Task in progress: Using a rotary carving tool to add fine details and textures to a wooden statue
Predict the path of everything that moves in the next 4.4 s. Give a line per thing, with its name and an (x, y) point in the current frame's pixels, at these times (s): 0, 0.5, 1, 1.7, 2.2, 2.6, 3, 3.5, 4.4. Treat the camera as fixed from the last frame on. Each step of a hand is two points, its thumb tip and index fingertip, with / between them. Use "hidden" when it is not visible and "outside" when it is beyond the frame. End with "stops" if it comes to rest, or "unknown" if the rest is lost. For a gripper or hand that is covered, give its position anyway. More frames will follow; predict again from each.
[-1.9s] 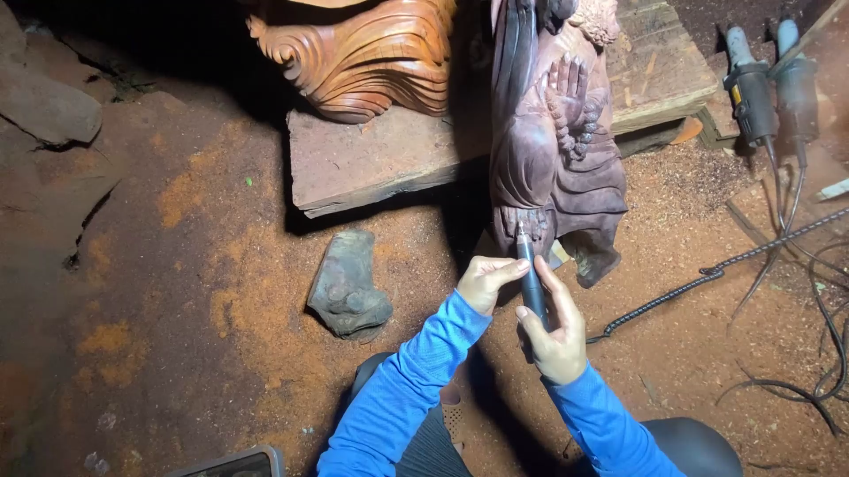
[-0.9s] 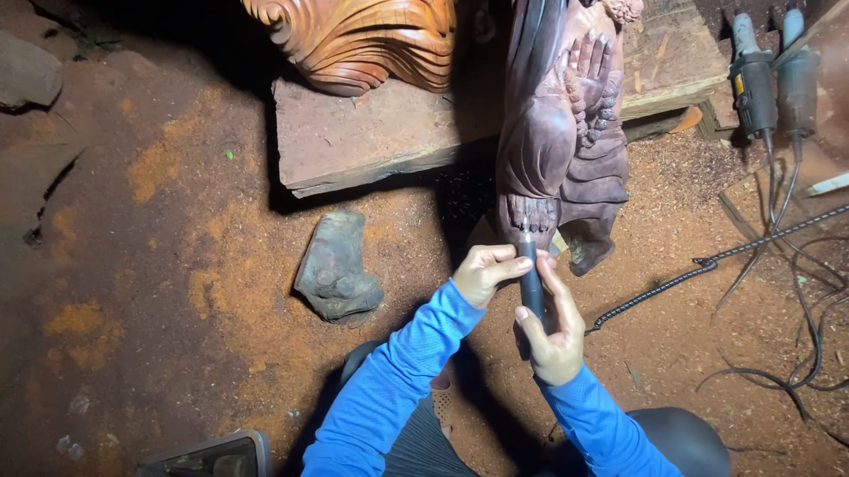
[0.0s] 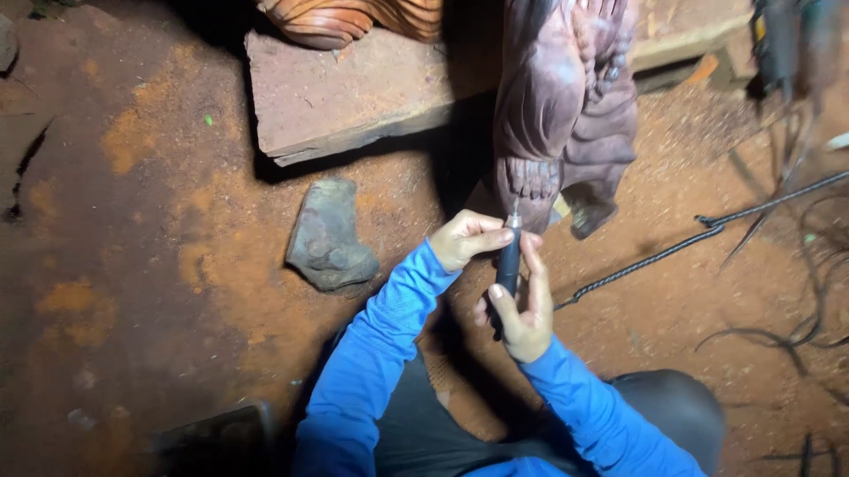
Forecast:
black pen-style rotary carving tool: (507, 268) (550, 285) (567, 285) (586, 274) (577, 271) (586, 283) (594, 284) (622, 333) (618, 274)
left hand: (521, 235)/(520, 254) (538, 252)/(556, 255) (540, 248)/(561, 248) (574, 240)/(586, 235) (565, 233)/(578, 228) (582, 248)/(598, 235) (575, 240)/(585, 233) (604, 263)/(622, 270) (608, 240)/(615, 231)
right hand: (501, 286)/(530, 237) (527, 296)/(547, 249) (561, 290)/(581, 247) (577, 305)/(584, 247) (567, 286)/(574, 232) (571, 302)/(583, 246) (595, 323)/(612, 290) (573, 324)/(638, 271) (570, 383)/(565, 367)

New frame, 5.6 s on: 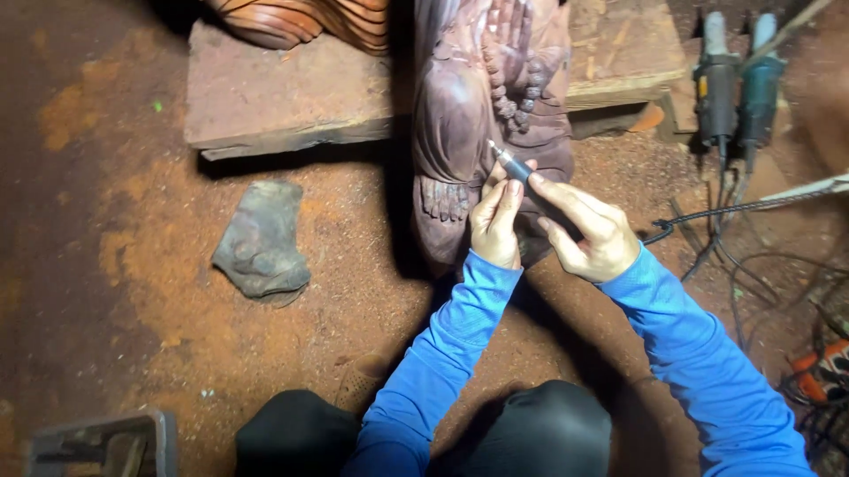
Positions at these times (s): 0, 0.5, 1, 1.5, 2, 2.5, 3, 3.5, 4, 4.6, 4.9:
black pen-style rotary carving tool: (547, 197) (538, 191) (532, 190) (527, 193) (527, 197) (525, 200) (524, 202) (522, 203) (524, 204) (529, 198) (532, 202)
left hand: (524, 180)/(533, 169) (515, 174)/(526, 163) (510, 172)/(518, 160) (506, 174)/(516, 159) (507, 181)/(513, 172) (501, 179)/(511, 172) (502, 182)/(513, 172) (504, 182)/(516, 177) (507, 185)/(519, 180) (509, 180)/(519, 173) (510, 187)/(522, 178)
right hand: (540, 216)/(529, 182) (536, 208)/(520, 176) (529, 207)/(513, 173) (528, 207)/(509, 175) (525, 212)/(505, 181) (524, 214)/(504, 183) (524, 216)/(502, 183) (522, 216)/(500, 184) (524, 217)/(501, 185) (530, 212)/(505, 182) (534, 218)/(508, 187)

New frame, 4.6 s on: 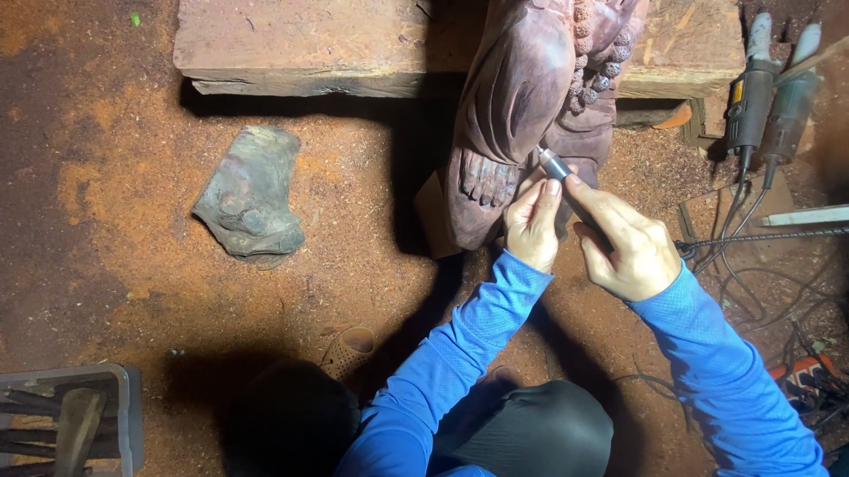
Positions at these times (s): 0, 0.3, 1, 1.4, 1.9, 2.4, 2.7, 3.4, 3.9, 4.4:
black pen-style rotary carving tool: (584, 207) (583, 211) (590, 207) (592, 201) (592, 203) (593, 207) (599, 196) (586, 207) stops
right hand: (583, 222)/(566, 185) (583, 229)/(566, 191) (591, 221)/(569, 181) (607, 228)/(584, 174) (606, 230)/(581, 178) (609, 232)/(583, 179) (615, 225)/(589, 168) (599, 233)/(576, 177) stops

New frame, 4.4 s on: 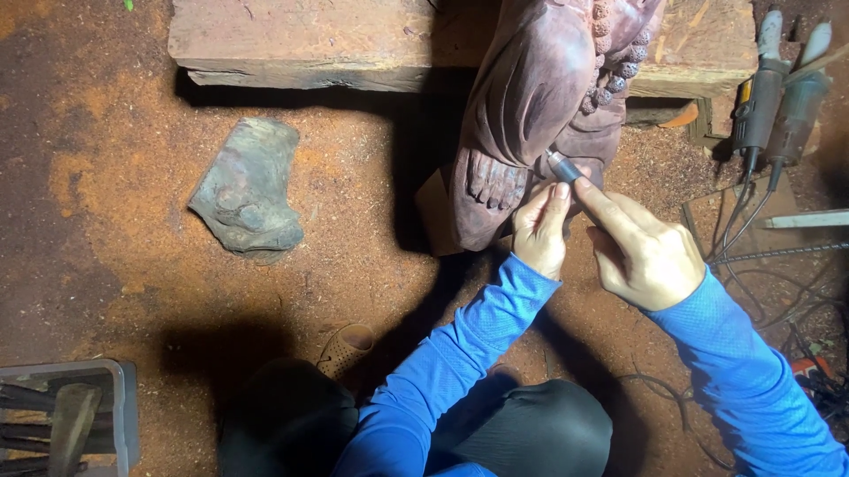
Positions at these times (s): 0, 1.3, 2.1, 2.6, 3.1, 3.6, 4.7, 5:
black pen-style rotary carving tool: (597, 209) (604, 208) (610, 204) (625, 193) (617, 197) (619, 190) (600, 206) (598, 208)
left hand: (565, 192)/(580, 177) (571, 192)/(586, 178) (573, 189)/(587, 179) (589, 177)/(605, 157) (583, 181)/(596, 164) (586, 176)/(600, 157) (567, 188)/(581, 176) (568, 191)/(584, 176)
right hand: (610, 238)/(587, 179) (621, 235)/(596, 178) (628, 234)/(599, 176) (638, 222)/(619, 166) (635, 228)/(613, 170) (631, 224)/(616, 165) (611, 232)/(592, 176) (605, 234)/(589, 178)

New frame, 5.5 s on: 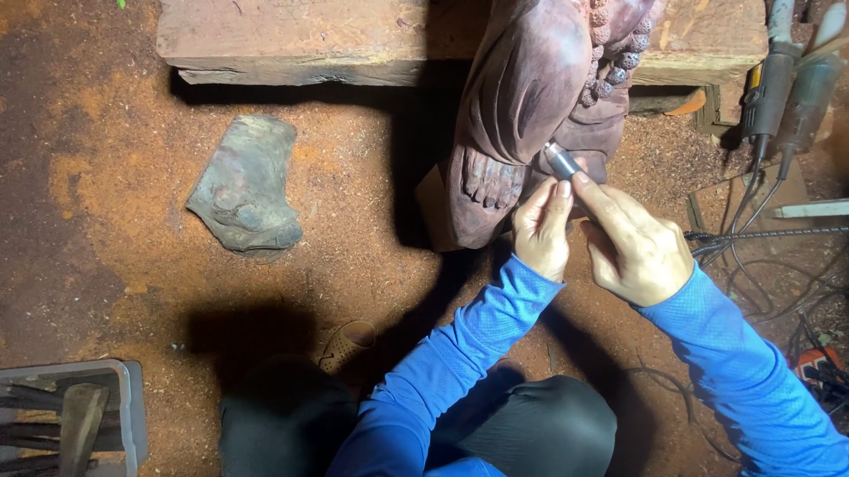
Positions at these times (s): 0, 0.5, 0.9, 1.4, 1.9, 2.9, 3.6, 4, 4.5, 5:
black pen-style rotary carving tool: (593, 205) (589, 207) (589, 208) (584, 213) (587, 218) (623, 187) (625, 190) (604, 201) (596, 206) (590, 208)
left hand: (568, 188)/(582, 175) (565, 190)/(578, 174) (565, 190)/(578, 171) (563, 187)/(578, 179) (567, 195)/(581, 191) (591, 178)/(604, 151) (592, 183)/(605, 156) (575, 193)/(588, 174) (568, 195)/(579, 173) (563, 198)/(577, 187)
right hand: (599, 229)/(583, 173) (595, 231)/(579, 176) (595, 233)/(579, 176) (582, 228)/(565, 184) (586, 234)/(568, 189) (632, 222)/(617, 163) (638, 233)/(619, 164) (611, 236)/(599, 180) (606, 236)/(588, 180) (601, 237)/(582, 181)

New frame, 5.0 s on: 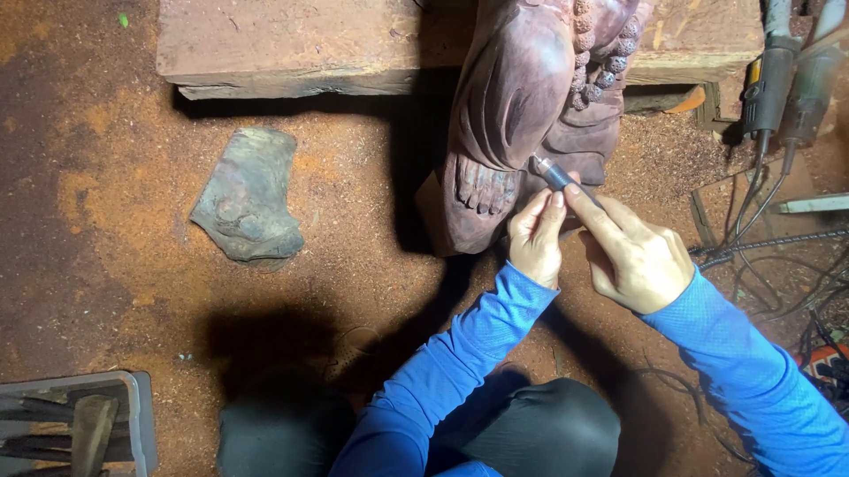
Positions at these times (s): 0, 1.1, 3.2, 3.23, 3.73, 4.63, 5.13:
black pen-style rotary carving tool: (588, 209) (642, 237) (604, 323) (601, 322) (599, 315) (549, 327) (455, 292)
left hand: (561, 200)/(574, 189) (591, 267)/(599, 255) unknown
right hand: (600, 238)/(576, 183) (633, 264)/(655, 219) (589, 344)/(588, 294) (586, 343)/(582, 291) (609, 317)/(588, 287) (558, 325)/(536, 299) (467, 281)/(442, 263)

